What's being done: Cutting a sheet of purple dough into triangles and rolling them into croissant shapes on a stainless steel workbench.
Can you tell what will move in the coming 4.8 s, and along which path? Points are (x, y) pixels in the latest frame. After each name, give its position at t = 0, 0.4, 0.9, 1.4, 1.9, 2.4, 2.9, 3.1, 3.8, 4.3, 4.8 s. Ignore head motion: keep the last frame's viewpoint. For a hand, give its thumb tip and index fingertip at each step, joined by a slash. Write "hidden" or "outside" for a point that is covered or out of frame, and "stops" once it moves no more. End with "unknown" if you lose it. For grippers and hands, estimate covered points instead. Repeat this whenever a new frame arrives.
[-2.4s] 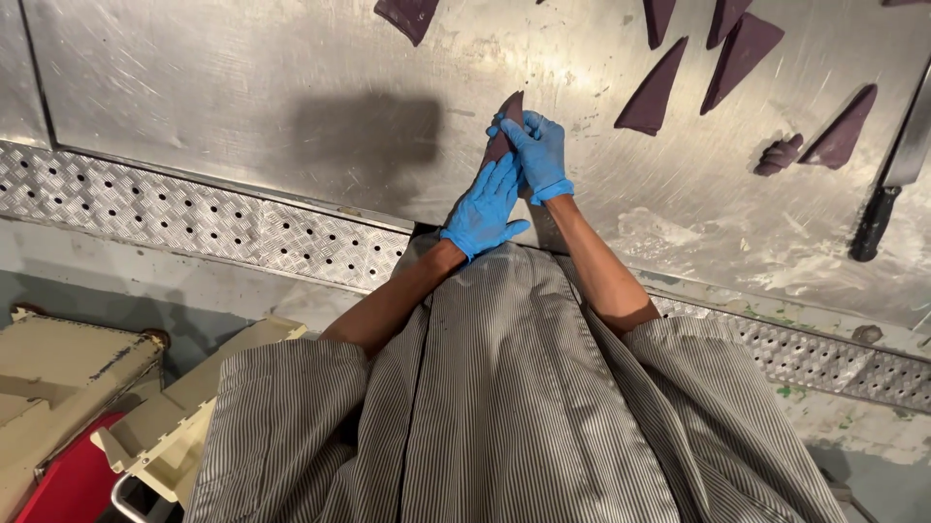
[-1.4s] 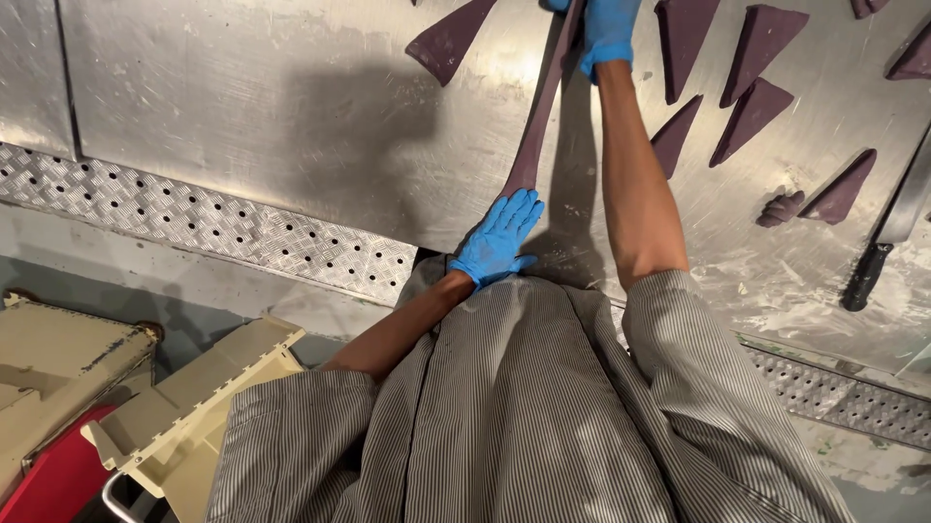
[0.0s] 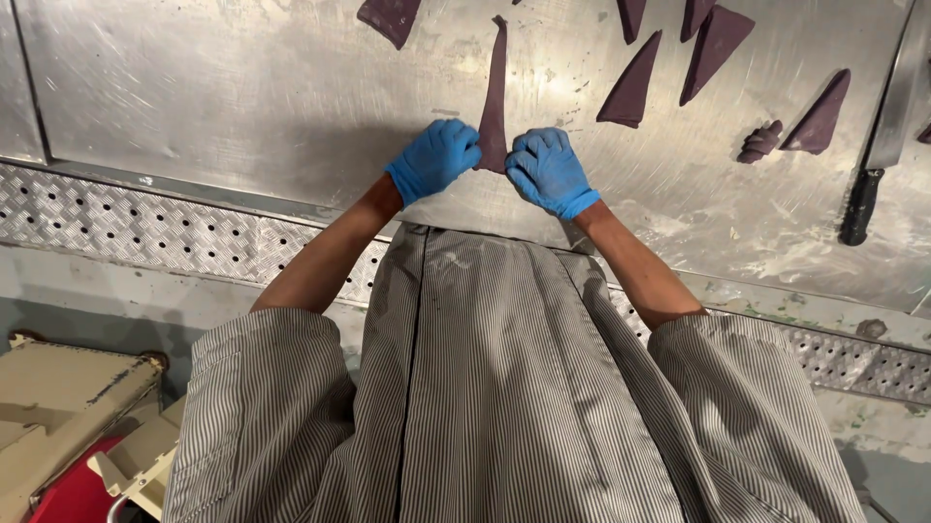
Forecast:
purple dough piece: (493, 119) (494, 117) (491, 118) (493, 115) (494, 110) (493, 115) (490, 113) (491, 113) (491, 112) (488, 82) (491, 78)
left hand: (473, 165)/(470, 160) (483, 155)/(479, 141) (472, 171)/(478, 156) (490, 161)/(479, 152) (490, 152)/(482, 136) (487, 162)/(489, 140) (485, 156)/(489, 140) (485, 149)/(491, 129) (488, 141)/(488, 120) (490, 126)/(499, 81) (478, 78)/(493, 69)
right hand: (509, 173)/(511, 164) (502, 158)/(509, 143) (504, 177)/(503, 154) (498, 162)/(511, 151) (494, 150)/(509, 138) (498, 159)/(499, 143) (497, 155)/(498, 135) (496, 158)/(496, 138) (491, 143)/(495, 119) (492, 123)/(497, 99) (508, 88)/(518, 32)

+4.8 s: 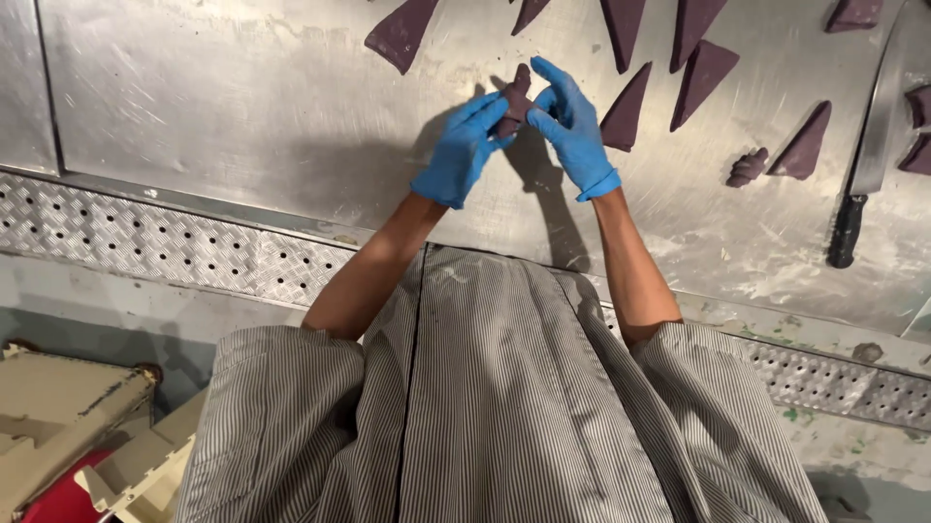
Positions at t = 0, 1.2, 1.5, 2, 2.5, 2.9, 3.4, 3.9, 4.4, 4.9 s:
purple dough piece: (514, 105) (544, 132) (556, 135) (629, 150) (699, 150) (797, 85) (840, 104) stops
purple dough piece: (626, 113) (626, 113) (626, 113) (626, 113) (626, 113) (626, 113) (626, 113) (695, 84) (659, 79) (636, 23)
left hand: (498, 103)/(512, 94) (528, 133)/(543, 109) (533, 134)/(549, 111) (570, 146)/(587, 134) (634, 142)/(631, 124) (583, 134)/(568, 90) (589, 113)/(619, 84) (604, 92)/(598, 87) (599, 77)/(591, 78) (580, 2)/(581, 15)
right hand: (528, 113)/(538, 61) (550, 139)/(574, 85) (565, 138)/(586, 89) (611, 157)/(627, 119) (666, 155)/(652, 143) (749, 84)/(768, 100) (670, 139)/(683, 131) (581, 162)/(599, 129) (561, 145)/(596, 102) (556, 131)/(585, 97)

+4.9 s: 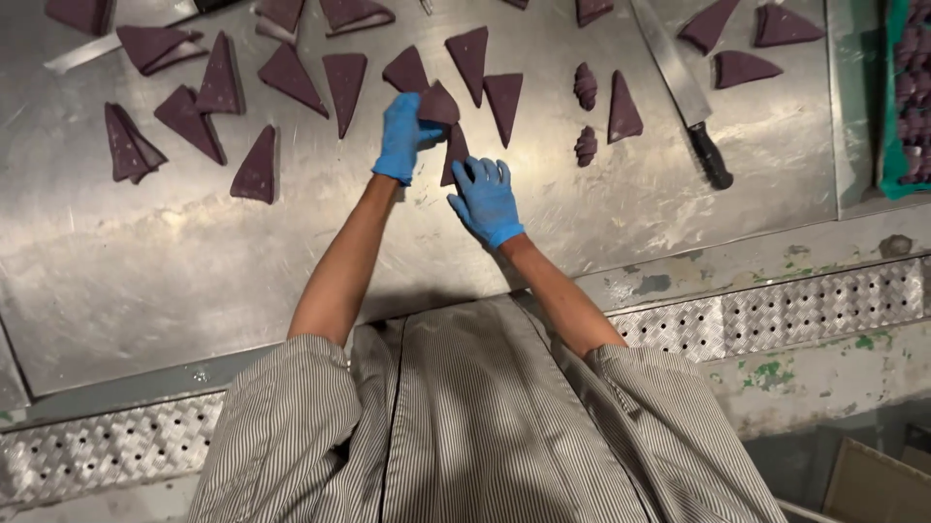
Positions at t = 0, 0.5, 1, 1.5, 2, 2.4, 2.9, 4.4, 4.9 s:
purple dough piece: (438, 106) (458, 166) (446, 261) (398, 287) (390, 287) (381, 271) (379, 256) (387, 280) (382, 285)
left hand: (421, 96)/(429, 103) (436, 166)/(446, 151) (434, 283)/(445, 269) (450, 346)/(421, 306) (442, 351)/(409, 309) (439, 350)/(411, 308) (447, 347)/(416, 303) (377, 319)/(376, 315) (384, 312)/(372, 297)
right hand: (450, 197)/(458, 161) (486, 141)/(450, 151) (433, 238)/(424, 241) (391, 268)/(386, 270) (376, 264)/(372, 266) (354, 211)/(348, 215) (340, 170)/(336, 177) (414, 311)/(406, 304) (404, 310)/(400, 299)

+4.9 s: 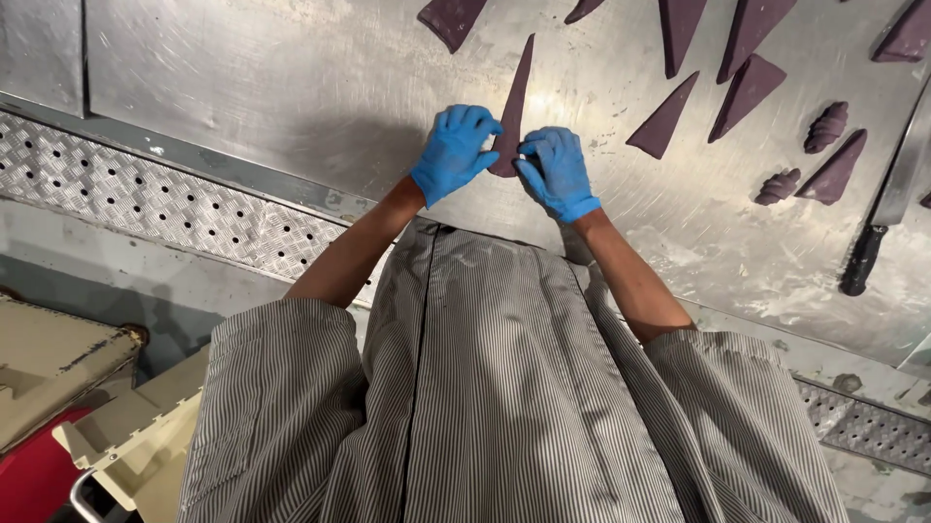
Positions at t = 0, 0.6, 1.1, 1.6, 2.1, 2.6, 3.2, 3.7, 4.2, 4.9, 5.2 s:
purple dough piece: (511, 128) (512, 128) (514, 120) (515, 115) (513, 114) (515, 102) (504, 104) (519, 106) (587, 128) (691, 166) (679, 166)
left hand: (494, 157)/(493, 133) (497, 178)/(487, 158) (505, 165)/(496, 147) (501, 155)/(500, 148) (504, 155)/(505, 146) (504, 143)/(508, 122) (506, 115)/(509, 70) (495, 98)/(519, 97) (564, 128)/(582, 121) (667, 169)/(676, 155) (670, 166)/(684, 151)
right hand: (519, 167)/(525, 153) (510, 179)/(521, 161) (512, 166)/(529, 155) (518, 165)/(524, 154) (511, 159)/(513, 142) (510, 146)/(515, 124) (505, 127)/(528, 85) (517, 123)/(533, 64) (591, 143)/(620, 91) (709, 181)/(737, 177) (707, 214)/(726, 215)

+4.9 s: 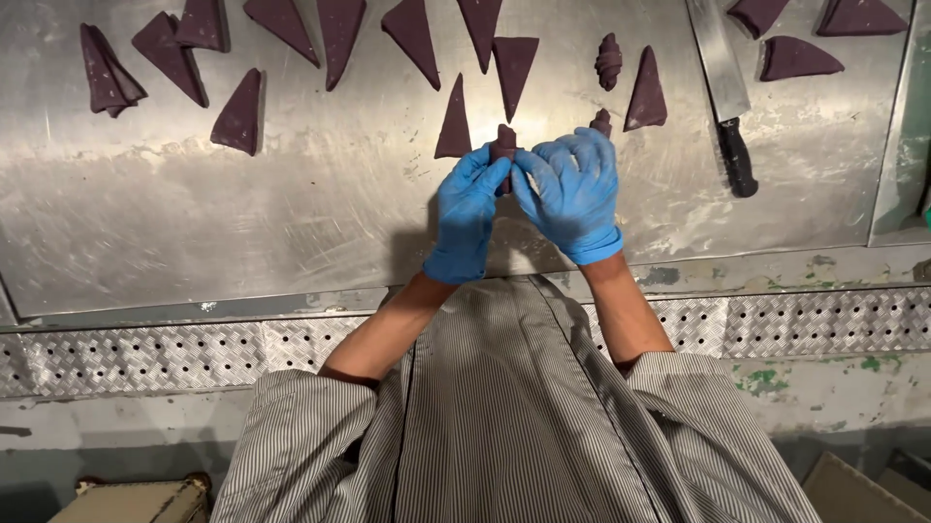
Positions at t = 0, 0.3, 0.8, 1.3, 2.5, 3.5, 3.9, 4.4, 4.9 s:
purple dough piece: (503, 157) (507, 157) (510, 157) (497, 162) (505, 175) (548, 161) (572, 141) (635, 84) (677, 24)
left hand: (497, 165)/(504, 149) (496, 162)/(507, 143) (493, 165)/(511, 146) (488, 173)/(500, 151) (486, 175)/(509, 155) (531, 152)/(560, 146) (556, 126)/(580, 125) (573, 97)/(571, 83) (498, 141)/(487, 129)
right hand: (514, 165)/(523, 153) (546, 187)/(555, 182) (528, 175)/(536, 121) (517, 177)/(522, 168) (525, 184)/(527, 186) (571, 168)/(572, 169) (592, 150)/(590, 141) (650, 70)/(639, 79) (658, 48)/(682, 43)

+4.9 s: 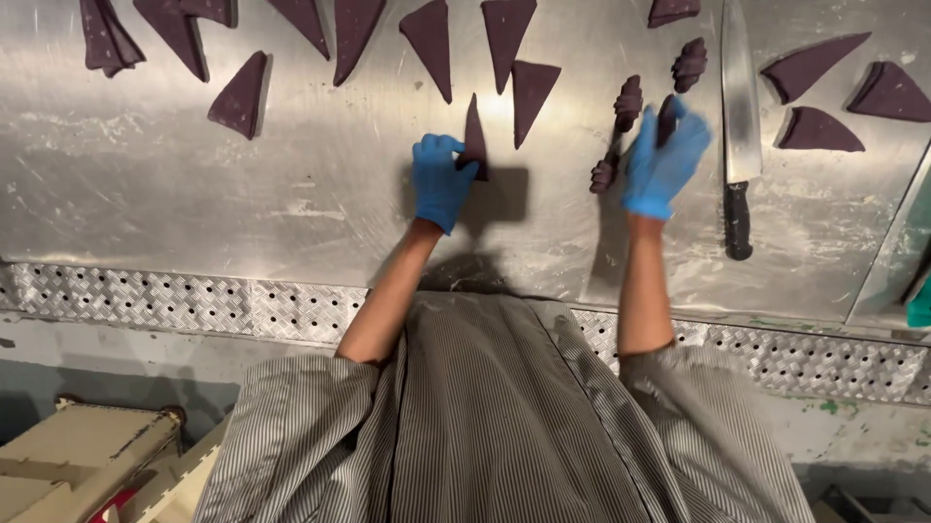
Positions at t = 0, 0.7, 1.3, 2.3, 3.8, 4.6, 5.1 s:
purple dough piece: (474, 145) (451, 154) (401, 204) (385, 199) (373, 174) (401, 204) (406, 206)
left hand: (473, 164)/(463, 151) (430, 158)/(435, 141) (364, 212)/(382, 187) (395, 283)/(385, 232) (380, 279)/(384, 238) (365, 245)/(368, 239) (375, 245)/(370, 242)
right hand: (646, 109)/(672, 108) (438, 169)/(454, 155) (394, 196)/(373, 199) (365, 195)/(364, 193) (376, 99)/(390, 79) (397, 259)/(395, 248) (399, 259)/(402, 249)

